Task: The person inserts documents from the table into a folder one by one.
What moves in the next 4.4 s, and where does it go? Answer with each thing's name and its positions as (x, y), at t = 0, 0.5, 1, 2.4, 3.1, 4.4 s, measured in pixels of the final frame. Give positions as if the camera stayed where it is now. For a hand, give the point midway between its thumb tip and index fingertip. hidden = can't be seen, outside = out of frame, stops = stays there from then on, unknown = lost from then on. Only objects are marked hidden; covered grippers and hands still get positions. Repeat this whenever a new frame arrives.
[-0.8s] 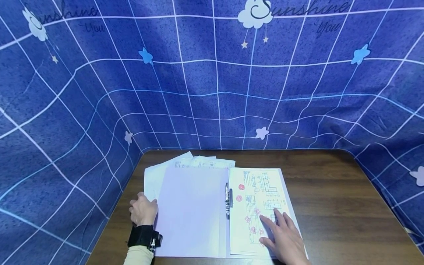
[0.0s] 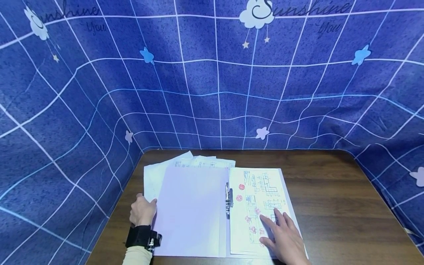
white printed text sheet: (155, 178) (155, 177) (153, 175) (134, 146) (128, 138) (174, 149)
left hand: (143, 200) (142, 200) (135, 191) (111, 170) (106, 169) (144, 167)

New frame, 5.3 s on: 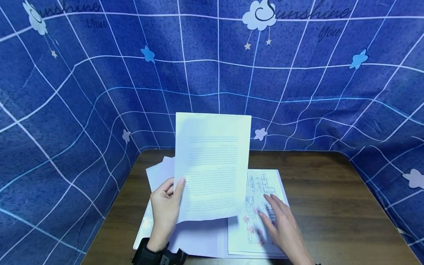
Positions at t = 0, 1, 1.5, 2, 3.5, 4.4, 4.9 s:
white printed text sheet: (211, 166) (234, 183) (236, 188) (239, 191) (274, 195) (280, 201) (273, 202)
left hand: (180, 178) (201, 190) (203, 193) (207, 195) (222, 232) unknown
right hand: (258, 204) (262, 194) (261, 200) (263, 201) (299, 202) (305, 208) (298, 207)

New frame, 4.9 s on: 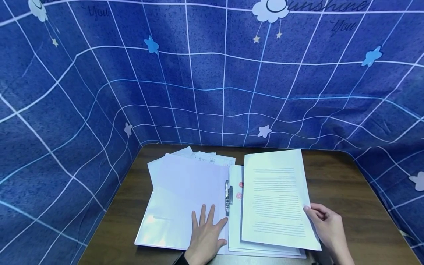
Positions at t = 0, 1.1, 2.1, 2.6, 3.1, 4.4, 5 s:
white printed text sheet: (276, 200) (265, 203) (262, 205) (261, 205) stops
right hand: (301, 206) (289, 205) (285, 207) stops

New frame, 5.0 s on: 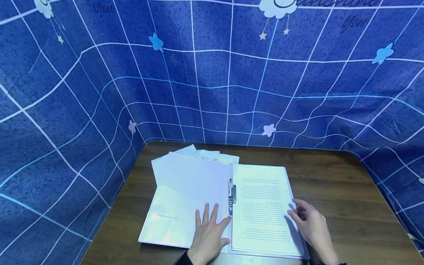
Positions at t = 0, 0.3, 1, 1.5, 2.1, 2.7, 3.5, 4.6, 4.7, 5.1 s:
right hand: (286, 207) (273, 211) (259, 224) stops

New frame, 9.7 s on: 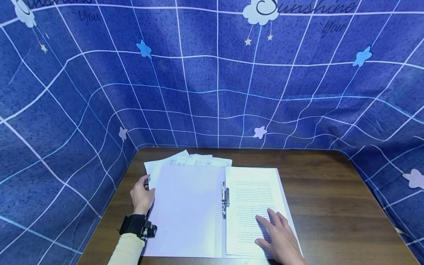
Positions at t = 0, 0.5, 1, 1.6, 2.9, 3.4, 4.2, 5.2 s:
white printed text sheet: (156, 171) (154, 171) (154, 168) (151, 175) (137, 159) (132, 153) (159, 161) (215, 187)
left hand: (146, 183) (143, 181) (141, 179) (132, 174) (103, 159) (94, 156) (116, 161) (176, 175)
right hand: (252, 229) (252, 229) (252, 229) (252, 230) (252, 230) (252, 230) (254, 228) (262, 199)

